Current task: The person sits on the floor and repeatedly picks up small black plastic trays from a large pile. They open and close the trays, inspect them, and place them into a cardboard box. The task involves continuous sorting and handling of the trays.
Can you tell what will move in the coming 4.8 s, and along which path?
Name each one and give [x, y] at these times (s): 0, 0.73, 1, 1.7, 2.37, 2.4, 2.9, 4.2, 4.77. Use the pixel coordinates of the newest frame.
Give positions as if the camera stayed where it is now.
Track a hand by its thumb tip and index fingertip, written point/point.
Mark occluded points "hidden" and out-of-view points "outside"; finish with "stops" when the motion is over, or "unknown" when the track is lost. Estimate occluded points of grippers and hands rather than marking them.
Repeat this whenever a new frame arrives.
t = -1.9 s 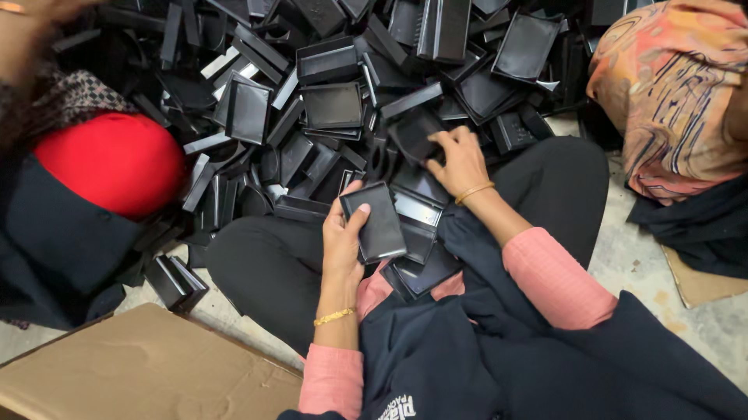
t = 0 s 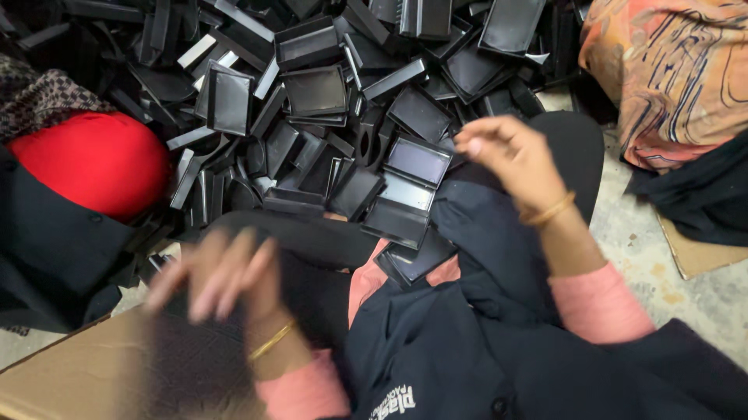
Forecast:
ribbed black plastic lid: hidden [470, 128] [467, 157] [414, 175] [401, 200] [402, 201] hidden hidden hidden
black plastic tray: hidden hidden [391, 148] [380, 188] [398, 208] [398, 209] hidden hidden hidden
black plastic tray: hidden hidden hidden hidden hidden hidden [374, 195] [382, 192] [401, 198]
ribbed black plastic lid: hidden hidden hidden hidden [451, 161] [451, 161] [451, 161] [397, 183] [405, 185]
left hand: [189, 289]/[187, 289] [342, 175]/[342, 142] [383, 173]/[394, 114] [346, 169]/[374, 136] [376, 173]/[360, 182] [378, 174]/[357, 186] [120, 360]/[126, 332] [338, 164]/[369, 139] [361, 166]/[380, 159]
right hand: [472, 151]/[470, 135] [469, 163]/[466, 103] [465, 192]/[457, 123] [422, 213]/[432, 151] [426, 222]/[412, 195] [424, 222]/[417, 192] [481, 141]/[485, 111] [413, 223]/[407, 198] [431, 202]/[435, 169]

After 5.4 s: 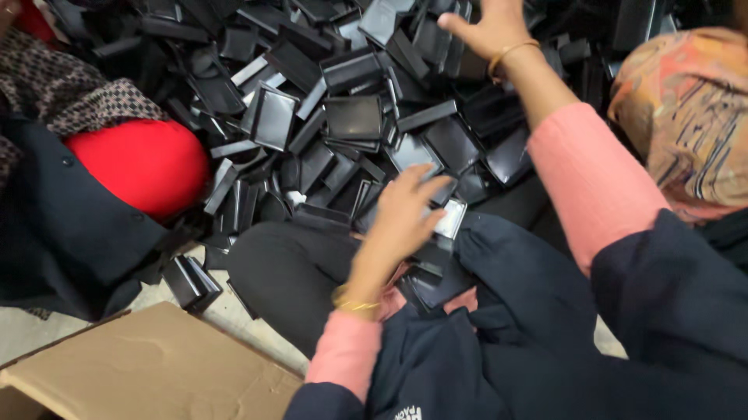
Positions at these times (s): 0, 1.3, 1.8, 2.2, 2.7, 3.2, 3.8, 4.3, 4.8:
ribbed black plastic lid: [439, 41] [464, 195] [433, 212] [423, 224] [424, 238] [200, 374] hidden hidden hidden
black plastic tray: hidden [412, 236] [411, 243] [410, 230] [421, 245] [196, 381] hidden hidden hidden
black plastic tray: hidden [516, 183] [516, 183] [516, 183] [516, 183] [516, 183] [565, 208] [573, 204] [483, 190]
black plastic tray: hidden hidden [446, 168] [446, 168] [446, 168] [446, 168] [440, 184] [475, 176] [389, 216]
left hand: [442, 219]/[444, 179] [369, 199]/[407, 188] [383, 202]/[407, 180] [374, 201]/[396, 174] [410, 213]/[397, 213] [231, 284]/[242, 288] [418, 179]/[434, 159] [470, 203]/[472, 196] [356, 194]/[392, 162]
right hand: [441, 26]/outside [482, 216]/[479, 209] [437, 252]/[448, 185] [420, 264]/[437, 204] [445, 255]/[428, 235] [470, 226]/[468, 186] [574, 202]/[589, 166] [564, 234]/[589, 179] [487, 230]/[495, 183]

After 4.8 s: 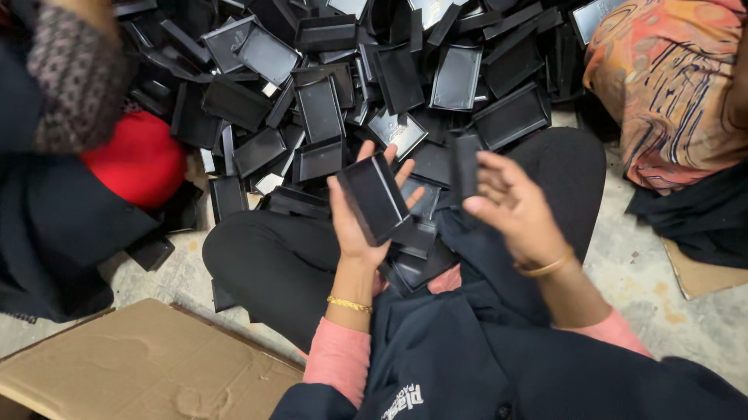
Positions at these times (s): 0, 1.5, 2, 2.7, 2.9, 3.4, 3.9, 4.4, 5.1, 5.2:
ribbed black plastic lid: [432, 163] [434, 164] [406, 186] [411, 207] [420, 217] [415, 187] hidden hidden hidden hidden
black plastic tray: hidden hidden [391, 194] [403, 212] [412, 222] [415, 193] hidden hidden hidden hidden
ribbed black plastic lid: [397, 132] [397, 132] [397, 132] [397, 132] [397, 132] [397, 132] [393, 137] [396, 154] [403, 191] [403, 197]
left hand: [339, 178]/[373, 143] [337, 201]/[334, 185] [383, 181]/[385, 154] [396, 195]/[395, 151] [404, 189]/[407, 167] [382, 176]/[373, 176] [369, 113]/[365, 113] [355, 153]/[354, 148] [355, 173]/[380, 147] [361, 174]/[383, 146]
right hand: [471, 207]/[477, 159] [451, 152]/[443, 133] [427, 225]/[434, 203] [422, 217]/[430, 174] [432, 213]/[420, 196] [442, 194]/[433, 173] [392, 168]/[401, 139] [400, 175]/[421, 144] [417, 230]/[421, 184] [416, 236]/[420, 191]

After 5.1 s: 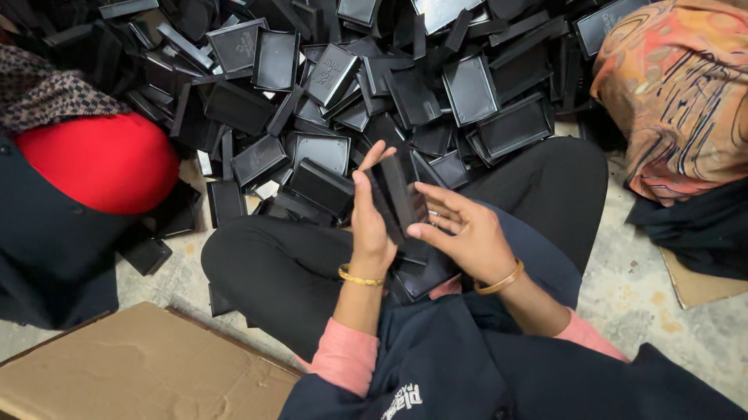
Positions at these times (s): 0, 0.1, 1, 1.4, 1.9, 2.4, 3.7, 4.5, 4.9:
ribbed black plastic lid: [403, 195] [402, 200] [71, 388] hidden hidden hidden hidden hidden hidden
black plastic tray: [385, 208] [392, 208] [67, 394] hidden hidden hidden hidden hidden hidden
black plastic tray: [471, 89] [471, 89] [471, 89] [467, 102] [548, 188] [450, 197] [404, 189] hidden hidden
black plastic lid: hidden hidden hidden hidden [406, 152] [419, 200] [397, 187] hidden hidden
black plastic lid: hidden hidden hidden hidden hidden hidden hidden [408, 70] [429, 159]
left hand: [354, 174]/[380, 148] [360, 175]/[383, 147] [149, 299]/[169, 329] [338, 69]/[343, 37] [411, 182]/[411, 130] [383, 160]/[418, 152] [367, 167]/[356, 163] [443, 116]/[435, 92] [434, 205]/[442, 187]
right hand: [416, 232]/[420, 186] [415, 238]/[419, 193] [475, 131]/[475, 114] [497, 112]/[497, 96] [533, 229]/[555, 187] [439, 233]/[453, 184] [464, 178]/[455, 150] [576, 192]/[583, 177] [543, 207]/[579, 172]

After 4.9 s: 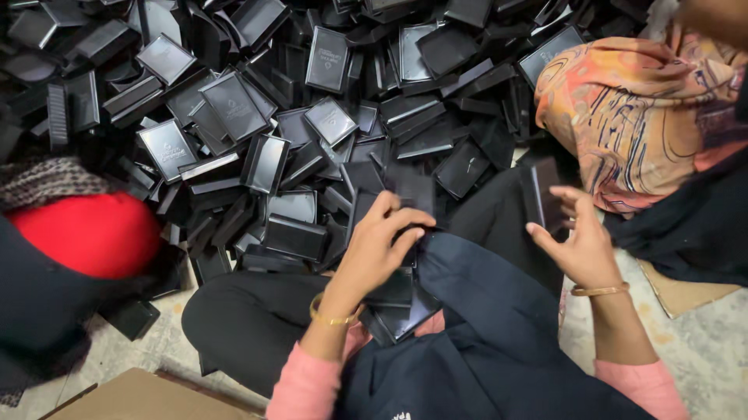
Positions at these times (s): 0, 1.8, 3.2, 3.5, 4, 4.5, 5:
black plastic tray: hidden [465, 158] [529, 217] [530, 221] [567, 225] [431, 228] [409, 226]
ribbed black plastic lid: hidden hidden hidden hidden [394, 191] [399, 229] [399, 228]
left hand: [422, 236]/[428, 218] [183, 339]/[203, 356] [353, 105]/[337, 77] [350, 87]/[324, 69] [426, 214]/[426, 201] [377, 211]/[380, 193] [357, 206]/[384, 180]
right hand: [530, 227]/[559, 189] [454, 199]/[455, 175] [522, 258]/[549, 230] [528, 258]/[554, 232] [555, 241]/[585, 210] [443, 263]/[433, 221] [416, 271]/[420, 222]

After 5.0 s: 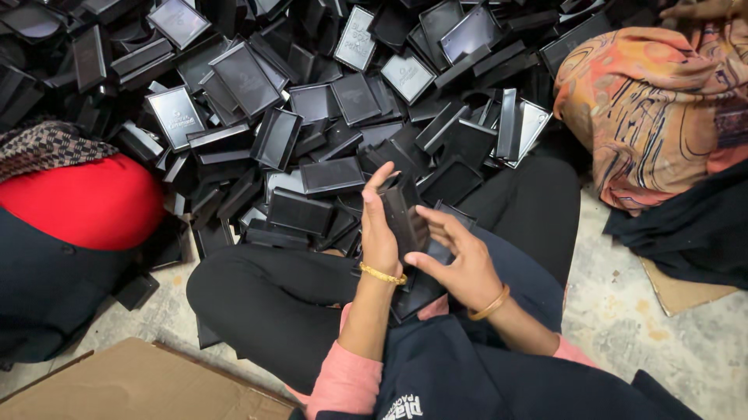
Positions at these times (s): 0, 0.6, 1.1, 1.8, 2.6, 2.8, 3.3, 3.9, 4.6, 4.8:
black plastic tray: [410, 215] [411, 232] hidden hidden hidden hidden hidden hidden hidden hidden
black plastic tray: [507, 124] [507, 124] [501, 128] [521, 178] [536, 175] [569, 211] [497, 189] [418, 222] [415, 230] [267, 327]
ribbed black plastic lid: hidden hidden hidden hidden [401, 243] [391, 253] [443, 236] [405, 219] [415, 222] [269, 315]
left hand: [360, 191]/[388, 167] [370, 190]/[371, 202] [266, 297]/[294, 257] [346, 66]/[342, 17] [375, 251]/[393, 210] [373, 281]/[396, 225] [415, 229]/[428, 214] [372, 196]/[400, 167] [399, 196]/[386, 203] [283, 277]/[293, 256]
right hand: [414, 260]/[421, 212] [416, 243]/[424, 223] [482, 150]/[513, 117] [527, 211]/[541, 192] [553, 194]/[567, 160] [566, 230]/[586, 194] [509, 223]/[503, 186] [420, 260]/[433, 203] [434, 231]/[431, 213] [455, 207]/[447, 182]

